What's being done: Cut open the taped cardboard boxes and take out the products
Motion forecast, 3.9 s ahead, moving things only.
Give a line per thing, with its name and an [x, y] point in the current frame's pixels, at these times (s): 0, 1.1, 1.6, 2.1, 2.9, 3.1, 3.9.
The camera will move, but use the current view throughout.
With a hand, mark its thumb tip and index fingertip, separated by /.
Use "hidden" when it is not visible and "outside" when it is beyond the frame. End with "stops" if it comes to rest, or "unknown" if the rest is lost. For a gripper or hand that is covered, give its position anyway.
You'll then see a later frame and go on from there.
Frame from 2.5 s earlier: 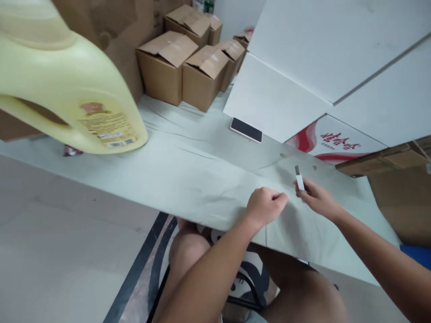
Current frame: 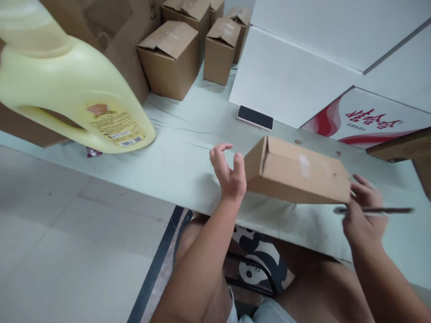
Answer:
white utility knife: [374, 211] [360, 205] [387, 220] outside outside outside outside
small taped cardboard box: [296, 172] [329, 197] [341, 220] [340, 217] [325, 216] [322, 216] [304, 210]
left hand: [239, 153]/[235, 149] [319, 188]/[296, 177] [320, 215]/[299, 196] [317, 212]/[299, 196] [317, 213]/[295, 194] [314, 215]/[291, 193] [309, 212]/[287, 190]
right hand: [343, 190]/[342, 181] [374, 203]/[371, 204] unknown

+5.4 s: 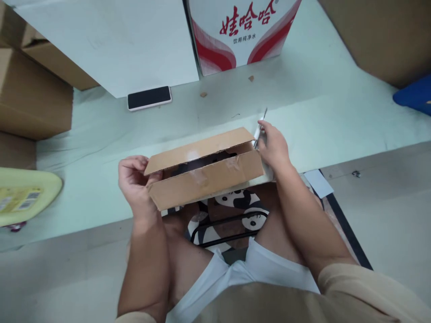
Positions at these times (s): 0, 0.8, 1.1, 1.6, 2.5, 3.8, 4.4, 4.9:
white utility knife: [259, 131] [236, 127] stops
small taped cardboard box: [203, 170] [211, 172] [218, 170] [213, 164] [215, 169] [136, 154] [94, 160] [94, 160]
white and teal lint remover box: hidden [201, 183] [201, 183] [207, 181] [215, 178] [294, 71] [218, 169] [203, 96]
left hand: [166, 170]/[142, 174] [151, 203]/[159, 194] [156, 208]/[167, 196] [176, 193]/[169, 198] [179, 198]/[174, 203] [92, 200]/[114, 203] [207, 185]/[202, 150] [197, 122]/[192, 101]
right hand: [261, 140]/[256, 127] [272, 156]/[258, 161] [267, 172]/[252, 174] [185, 191]/[184, 194] [217, 185]/[225, 170] [304, 145]/[307, 77] [238, 140]/[248, 136] [214, 124]/[232, 104]

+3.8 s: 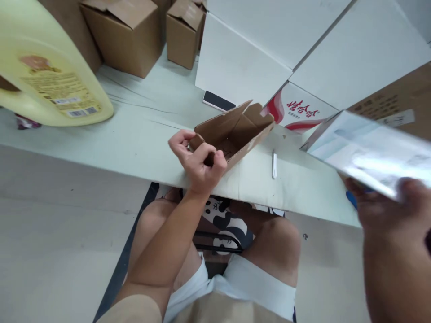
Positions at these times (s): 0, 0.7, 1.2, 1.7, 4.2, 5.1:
small taped cardboard box: [232, 136] [202, 121] [202, 121] [202, 121] [202, 121] [333, 171]
white and teal lint remover box: [370, 154] [272, 177] [284, 131] [373, 53] [318, 129] [318, 129]
left hand: [218, 149]/[213, 160] [274, 183]/[261, 159] [295, 145]/[281, 130] [404, 96]/[394, 55] unknown
right hand: [372, 181]/[385, 160] [309, 166]/[299, 167] [302, 151]/[298, 145] unknown

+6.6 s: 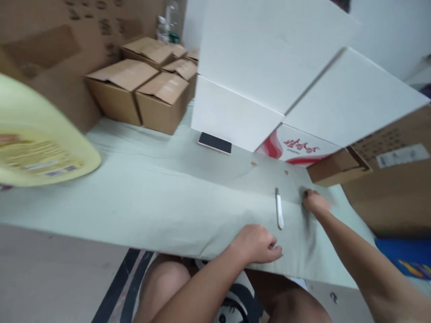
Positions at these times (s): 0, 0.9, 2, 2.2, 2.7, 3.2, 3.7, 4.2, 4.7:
white utility knife: [279, 209] hidden [280, 203] [312, 200] [372, 249] [351, 253] [350, 255] [371, 257] [370, 249]
small taped cardboard box: [163, 101] [173, 107] [231, 189] [237, 199] [252, 213] [258, 213] [259, 214] [260, 214] [255, 213]
left hand: [277, 250]/[266, 254] [250, 221]/[248, 222] [246, 196]/[233, 178] [257, 206]/[247, 181] [265, 223]/[253, 196] [267, 223]/[251, 197] [267, 222]/[254, 198] [270, 223]/[253, 197] [265, 218]/[251, 196]
right hand: [297, 194]/[301, 191] [165, 109]/[172, 108] [281, 213]/[281, 201] [313, 209]/[308, 196] [375, 244]/[352, 230] [326, 242]/[319, 239] [324, 245]/[318, 241] [348, 246]/[339, 242] [352, 240]/[344, 237]

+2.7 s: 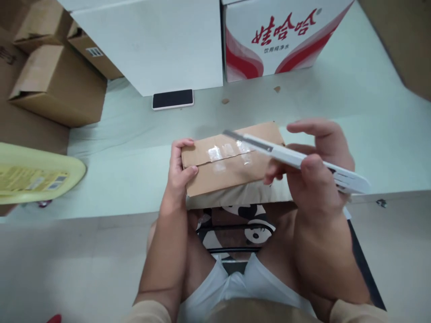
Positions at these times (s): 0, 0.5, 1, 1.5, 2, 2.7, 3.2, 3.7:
white utility knife: [300, 161] [273, 176] [273, 178] [313, 170] [333, 157] [292, 142] [287, 125] [287, 125]
left hand: [199, 170]/[191, 146] [198, 170]/[192, 148] [198, 169]/[194, 147] [197, 169]/[191, 147] [198, 165]/[189, 146] [183, 149]/[171, 145] [179, 165]/[193, 149] [148, 169]/[157, 169]
right hand: [299, 153]/[282, 142] [251, 171]/[242, 170] [252, 174]/[244, 172] [290, 165]/[280, 163] [313, 152]/[302, 153] [281, 149]/[285, 135] [288, 165]/[272, 156] [327, 164]/[295, 167]

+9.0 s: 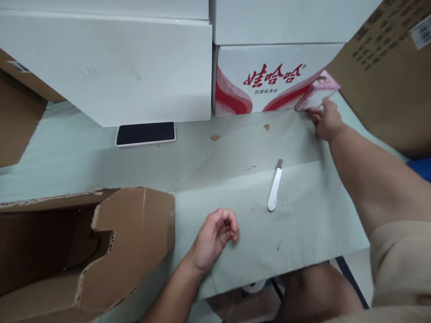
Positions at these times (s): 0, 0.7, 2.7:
small taped cardboard box: [84, 251] outside [340, 82]
left hand: [227, 207]/[231, 233] [220, 228]/[227, 254] [239, 234]/[234, 248]
right hand: [320, 99]/[311, 102] [84, 237]/[137, 225] [297, 142]/[295, 139]

